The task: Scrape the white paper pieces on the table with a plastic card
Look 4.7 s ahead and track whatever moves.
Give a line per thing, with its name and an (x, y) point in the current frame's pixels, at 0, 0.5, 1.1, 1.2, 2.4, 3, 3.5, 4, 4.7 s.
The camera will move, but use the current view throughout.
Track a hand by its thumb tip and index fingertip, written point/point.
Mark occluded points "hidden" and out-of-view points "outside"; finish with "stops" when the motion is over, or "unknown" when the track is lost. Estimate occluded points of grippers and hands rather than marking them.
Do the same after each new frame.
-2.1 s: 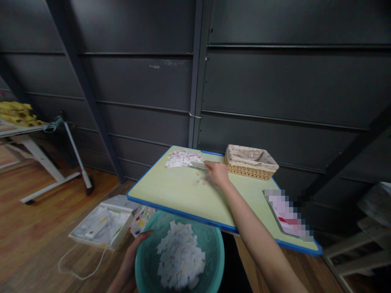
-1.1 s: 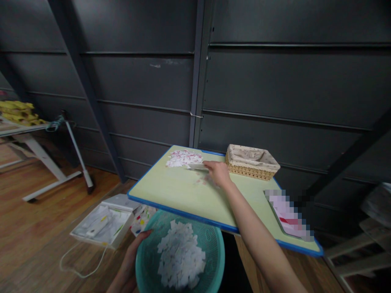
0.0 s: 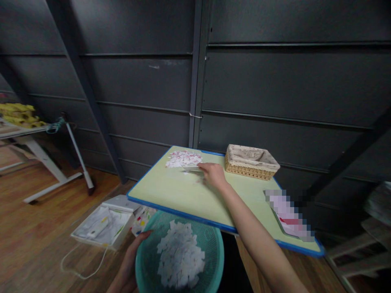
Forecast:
white plastic card: (192, 168) (193, 168) (195, 174) (195, 175) (191, 185) (190, 200) (191, 185) (195, 176) (204, 164)
white paper piece: (185, 172) (184, 174) (182, 180) (181, 182) (176, 201) hidden hidden hidden hidden
left hand: (156, 235)/(157, 227) (154, 234)/(156, 231) (153, 233)/(153, 235) (153, 232)/(153, 234) (152, 236)/(150, 236) (152, 233)/(154, 229) stops
right hand: (204, 169)/(197, 166) (203, 167)/(199, 163) (203, 169)/(198, 165) (201, 169)/(197, 165) (197, 178)/(194, 176) (195, 190)/(190, 187) (197, 178)/(194, 175) (202, 171)/(199, 169) (213, 159)/(213, 156)

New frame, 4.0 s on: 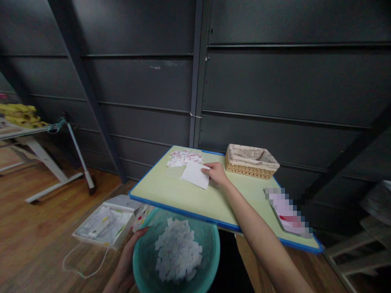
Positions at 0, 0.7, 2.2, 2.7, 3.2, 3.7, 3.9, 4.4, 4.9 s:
white plastic card: (195, 175) (205, 164) (204, 160) (203, 163) (203, 163) (192, 164) (191, 165) (190, 166) (187, 168)
left hand: (154, 231)/(157, 227) (153, 232)/(155, 230) (154, 235)/(151, 234) (153, 234)/(153, 232) (153, 234)/(156, 229) (153, 232)/(156, 229) (152, 232)/(154, 227) (153, 234)/(151, 231) (153, 233)/(156, 227)
right hand: (203, 170)/(200, 168) (213, 158)/(214, 156) (211, 160)/(208, 155) (208, 163)/(204, 158) (209, 163)/(205, 158) (199, 165)/(194, 160) (199, 166)/(193, 161) (199, 167)/(193, 163) (196, 168)/(190, 164)

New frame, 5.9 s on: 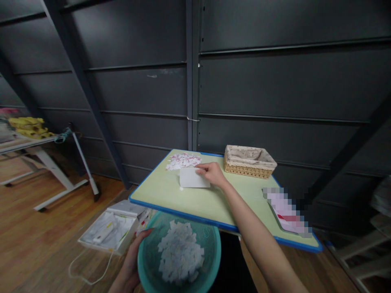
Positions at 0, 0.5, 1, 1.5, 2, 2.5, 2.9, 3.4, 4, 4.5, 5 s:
white plastic card: (194, 178) (196, 183) (194, 188) (192, 193) (193, 192) (193, 171) (185, 173) (188, 193) (197, 163) (196, 164) (193, 163)
white paper piece: (181, 188) (180, 199) (178, 206) (177, 209) hidden hidden hidden hidden hidden hidden hidden
white paper piece: (179, 175) (179, 175) (179, 175) (179, 175) (179, 175) (179, 175) (178, 176) (174, 210) hidden hidden hidden
right hand: (198, 171)/(194, 168) (199, 175)/(196, 172) (197, 179)/(193, 176) (195, 183)/(192, 180) (195, 182)/(191, 178) (197, 168)/(195, 164) (191, 172)/(188, 168) (191, 184)/(189, 183) (203, 163)/(202, 159) (201, 164)/(201, 162) (199, 163)/(199, 161)

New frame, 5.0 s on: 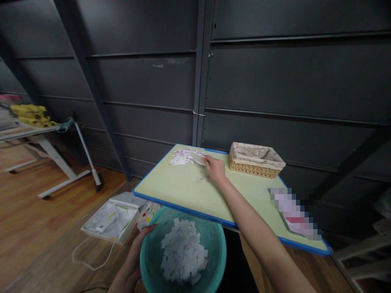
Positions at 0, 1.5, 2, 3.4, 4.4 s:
white paper piece: hidden hidden (192, 168) (187, 175) (187, 175)

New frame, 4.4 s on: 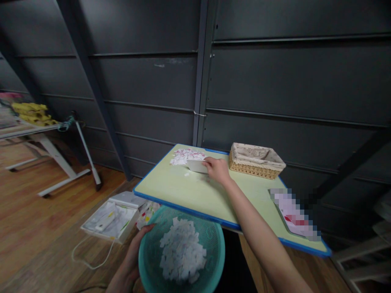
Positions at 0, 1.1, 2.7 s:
white plastic card: (197, 166) (197, 175) (199, 173)
white paper piece: (186, 174) (183, 187) (184, 181)
right hand: (204, 163)/(203, 163) (202, 167)/(203, 171) (205, 165)/(204, 168)

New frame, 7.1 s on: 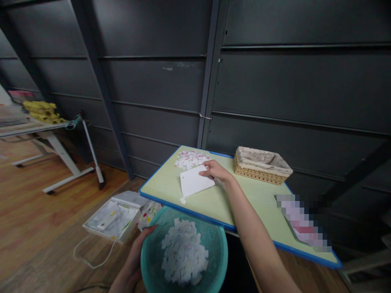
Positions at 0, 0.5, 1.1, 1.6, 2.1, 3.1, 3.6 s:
white plastic card: (196, 181) (191, 167) (188, 164) (189, 164) (193, 168) (193, 171) (193, 183)
white paper piece: hidden hidden (183, 168) (183, 172) (183, 179) (179, 185) (179, 199)
right hand: (199, 175)/(204, 172) (198, 165)/(200, 163) (195, 165)/(194, 162) (197, 164)/(195, 162) (201, 164)/(200, 162) (199, 166)/(200, 166) (196, 176)/(201, 174)

